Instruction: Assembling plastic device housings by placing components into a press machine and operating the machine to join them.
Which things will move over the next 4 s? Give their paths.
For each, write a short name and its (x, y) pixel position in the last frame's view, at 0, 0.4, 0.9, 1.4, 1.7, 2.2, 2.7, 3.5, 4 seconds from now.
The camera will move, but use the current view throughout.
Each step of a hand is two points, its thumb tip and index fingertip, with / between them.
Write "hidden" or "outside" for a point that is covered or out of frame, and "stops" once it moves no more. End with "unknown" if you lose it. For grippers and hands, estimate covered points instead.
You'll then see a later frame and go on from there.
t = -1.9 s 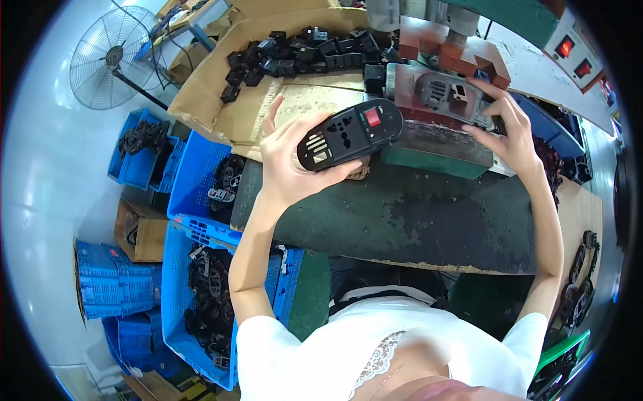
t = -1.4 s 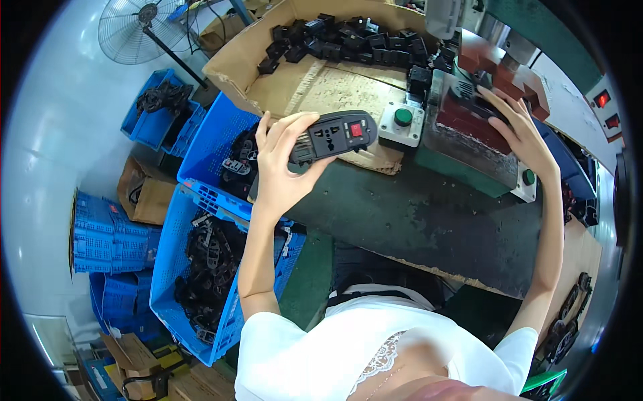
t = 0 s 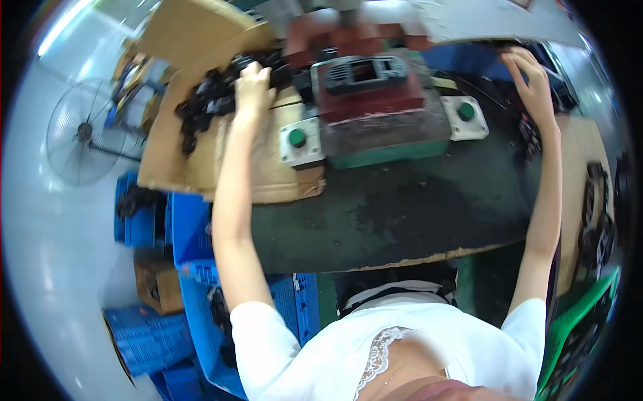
black square socket module: hidden (239, 92) (240, 91) (253, 96) (258, 87) (329, 70) (350, 69) (363, 69) (363, 69)
small red rocker switch: hidden hidden hidden hidden hidden hidden (472, 64) (387, 61) (389, 64)
left hand: (271, 89)/(269, 73) (236, 90)/(228, 79) (234, 96)/(239, 85) (254, 100)/(253, 80) (273, 97)/(262, 73) (344, 70)/(334, 48) (357, 82)/(344, 55) (322, 101)/(312, 63) (304, 147)/(302, 138)
right hand: (509, 62)/(507, 56) (524, 79)/(528, 82) (513, 100)/(506, 89) (505, 109)/(501, 94) (497, 109)/(493, 95) (501, 108)/(494, 93) (477, 74)/(465, 54) (394, 66)/(391, 57) (394, 67)/(394, 60)

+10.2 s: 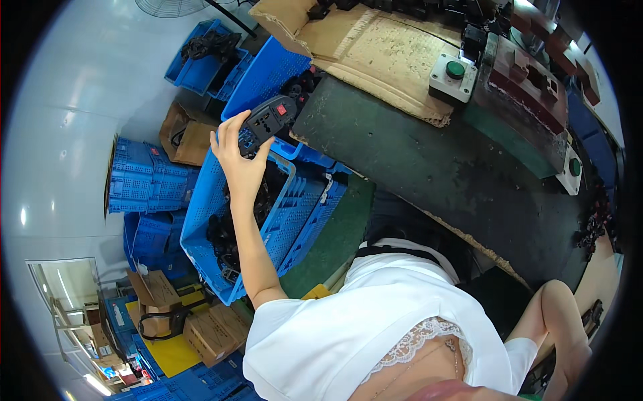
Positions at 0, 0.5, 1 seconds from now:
left hand: (271, 140)/(250, 115) (296, 95)/(279, 80) (520, 216)/(537, 191)

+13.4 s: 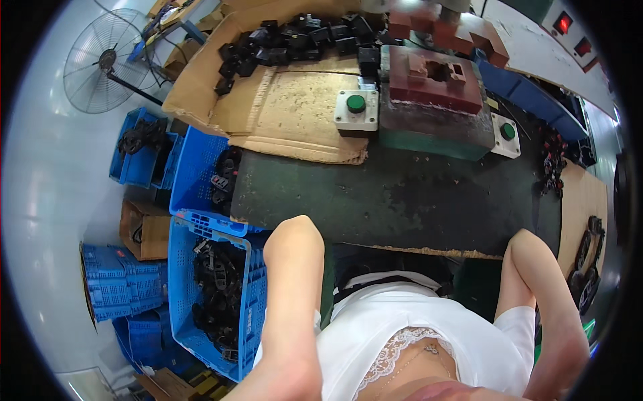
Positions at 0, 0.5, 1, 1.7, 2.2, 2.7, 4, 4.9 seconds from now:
black oval plastic housing: (594, 226) (594, 226) (594, 226) (594, 228) (600, 175) (428, 71) (437, 67) (437, 67)
black square socket module: hidden hidden hidden hidden hidden hidden (316, 67) (405, 53)

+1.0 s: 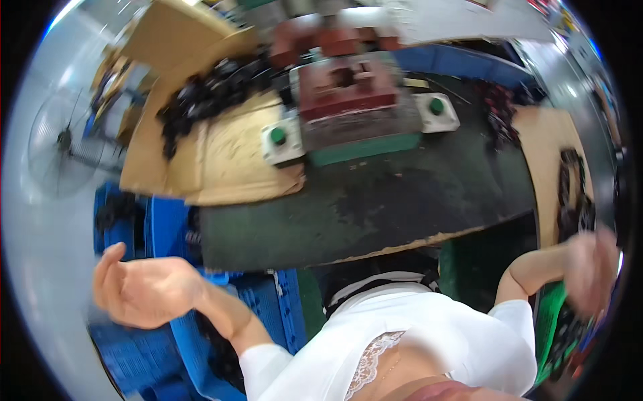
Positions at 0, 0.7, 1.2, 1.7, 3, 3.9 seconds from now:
black oval plastic housing: (570, 158) (569, 158) (557, 105) (337, 81) (343, 74) (343, 74)
black square socket module: hidden hidden hidden hidden (243, 110) (308, 74)
left hand: (134, 289)/(121, 271) (220, 215)/(216, 205) (209, 154)/(208, 145) (256, 83)/(243, 67) (245, 118)/(239, 100) (313, 89)/(301, 61)

